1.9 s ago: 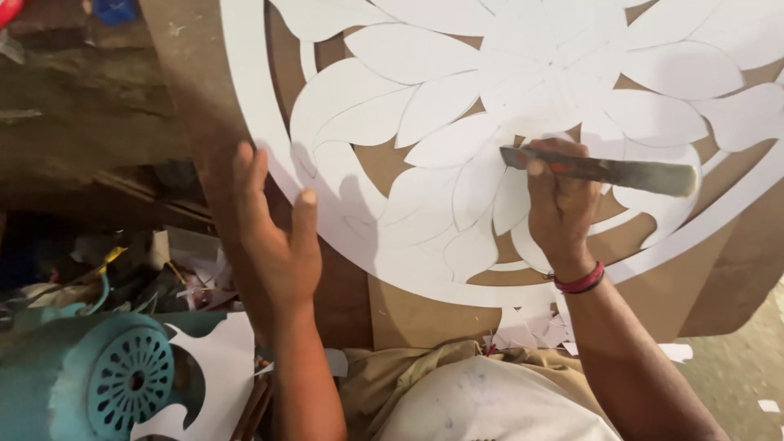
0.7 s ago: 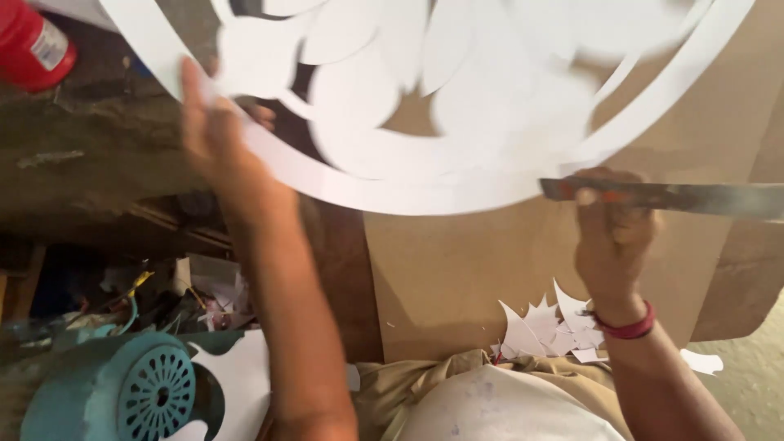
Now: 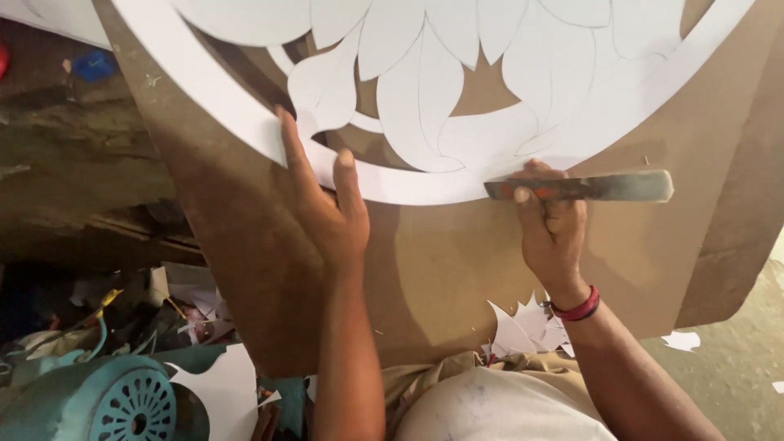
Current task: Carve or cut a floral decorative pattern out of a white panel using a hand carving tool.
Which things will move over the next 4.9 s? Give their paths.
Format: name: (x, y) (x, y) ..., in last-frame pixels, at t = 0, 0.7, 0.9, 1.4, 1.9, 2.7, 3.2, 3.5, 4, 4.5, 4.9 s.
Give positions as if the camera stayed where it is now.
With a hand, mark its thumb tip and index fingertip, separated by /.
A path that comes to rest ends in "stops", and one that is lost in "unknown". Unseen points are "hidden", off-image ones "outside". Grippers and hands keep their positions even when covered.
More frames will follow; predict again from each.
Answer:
round white floral cut-out panel: (429, 74) (426, 145) stops
long flat metal carving knife: (579, 187) (636, 158) (592, 128) (542, 104) (511, 106) (492, 113) (473, 118) (469, 123) (478, 128) (478, 133) (483, 138)
left hand: (348, 155)/(287, 121) (440, 201)/(424, 136) (443, 193)/(403, 124) (443, 184)/(408, 122) (440, 190)/(408, 123) (436, 194)/(403, 125) (431, 195)/(399, 127) (429, 197)/(398, 129) (430, 198)/(395, 128) (432, 196)/(397, 132) (432, 196)/(401, 131)
right hand: (523, 189)/(516, 181) (563, 156)/(563, 147) (516, 132)/(513, 127) (478, 121)/(476, 117) (468, 125)/(462, 116) (453, 134)/(451, 129) (445, 143)/(459, 148) (453, 151)/(460, 148) (463, 153)/(452, 146) (460, 155)/(464, 150) (471, 157)/(489, 165)

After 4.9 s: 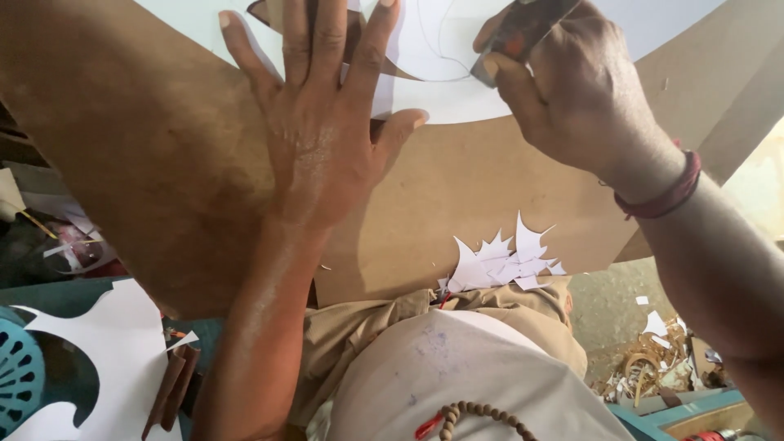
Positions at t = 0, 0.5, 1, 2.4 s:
long flat metal carving knife: (524, 31) (591, 30) (579, 2) (440, 22)
left hand: (422, 120)/(389, 3) (403, 119)/outside (314, 52)/outside (396, 94)/(328, 20)
right hand: (499, 62)/(524, 77) (497, 61)/(489, 53) (468, 46)/(465, 40) (452, 44)/(438, 15)

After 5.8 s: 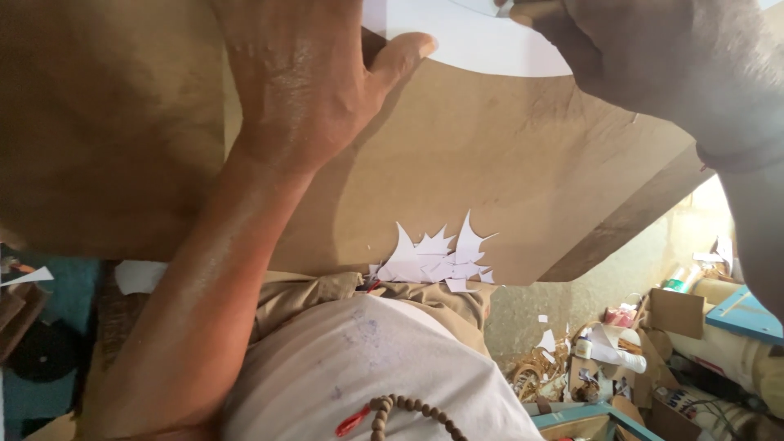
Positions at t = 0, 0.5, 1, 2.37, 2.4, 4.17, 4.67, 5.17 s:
long flat metal carving knife: (512, 6) (536, 10) (548, 21) outside outside hidden hidden outside
right hand: (562, 25)/(560, 5) (587, 33)/(593, 11) (598, 49)/(594, 29) outside outside unknown

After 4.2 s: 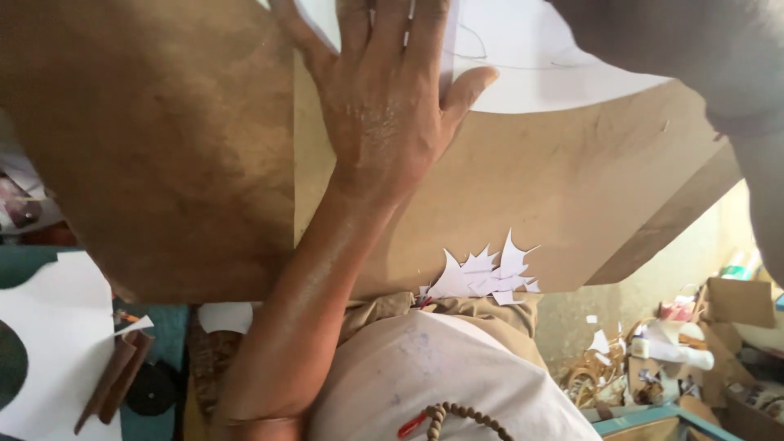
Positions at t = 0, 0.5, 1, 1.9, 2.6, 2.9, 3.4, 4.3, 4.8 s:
long flat metal carving knife: hidden hidden outside (716, 12) outside (761, 8) (717, 1) outside (755, 22)
left hand: (486, 79)/outside (484, 79)/outside (480, 92)/outside (496, 102)/outside (540, 97)/outside (547, 98)/(560, 9) (542, 105)/(563, 8) (551, 99)/(566, 8) (543, 102)/(570, 9)

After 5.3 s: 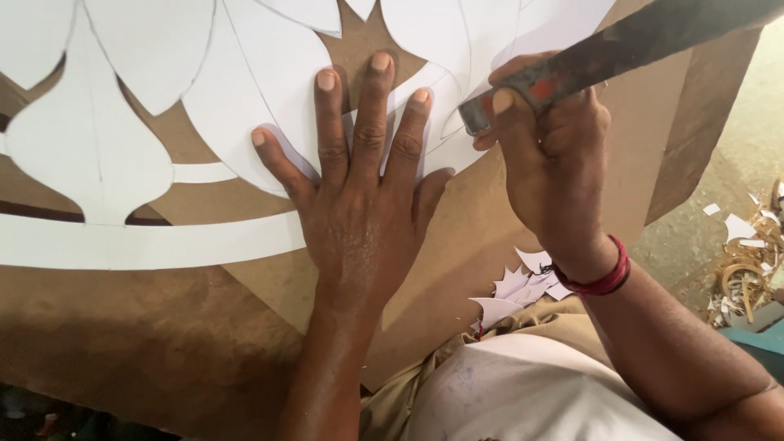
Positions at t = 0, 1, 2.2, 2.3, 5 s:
long flat metal carving knife: (619, 55) (588, 94) (632, 104) (642, 116) hidden
left hand: (450, 176)/(421, 102) (460, 171)/(434, 80) (462, 173)/(428, 83) (460, 171)/(419, 80) (427, 155)/(386, 85)
right hand: (508, 100)/(505, 88) (502, 103)/(489, 91) (511, 132)/(501, 117) (533, 130)/(526, 110) unknown

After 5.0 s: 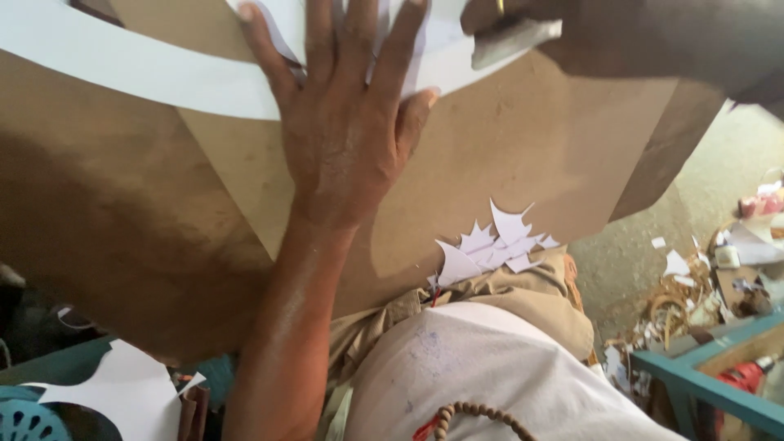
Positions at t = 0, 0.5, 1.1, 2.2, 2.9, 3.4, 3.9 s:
long flat metal carving knife: hidden outside outside (564, 69) (597, 39) (597, 31) (592, 31)
curved white offcut strip: hidden (431, 20) (431, 20) (416, 81) (425, 72) (437, 26) (442, 76)
left hand: (440, 90)/outside (427, 95)/outside (416, 91)/outside (379, 111)/(361, 30) (382, 101)/(375, 91) (390, 35)/outside (392, 124)/(383, 115)

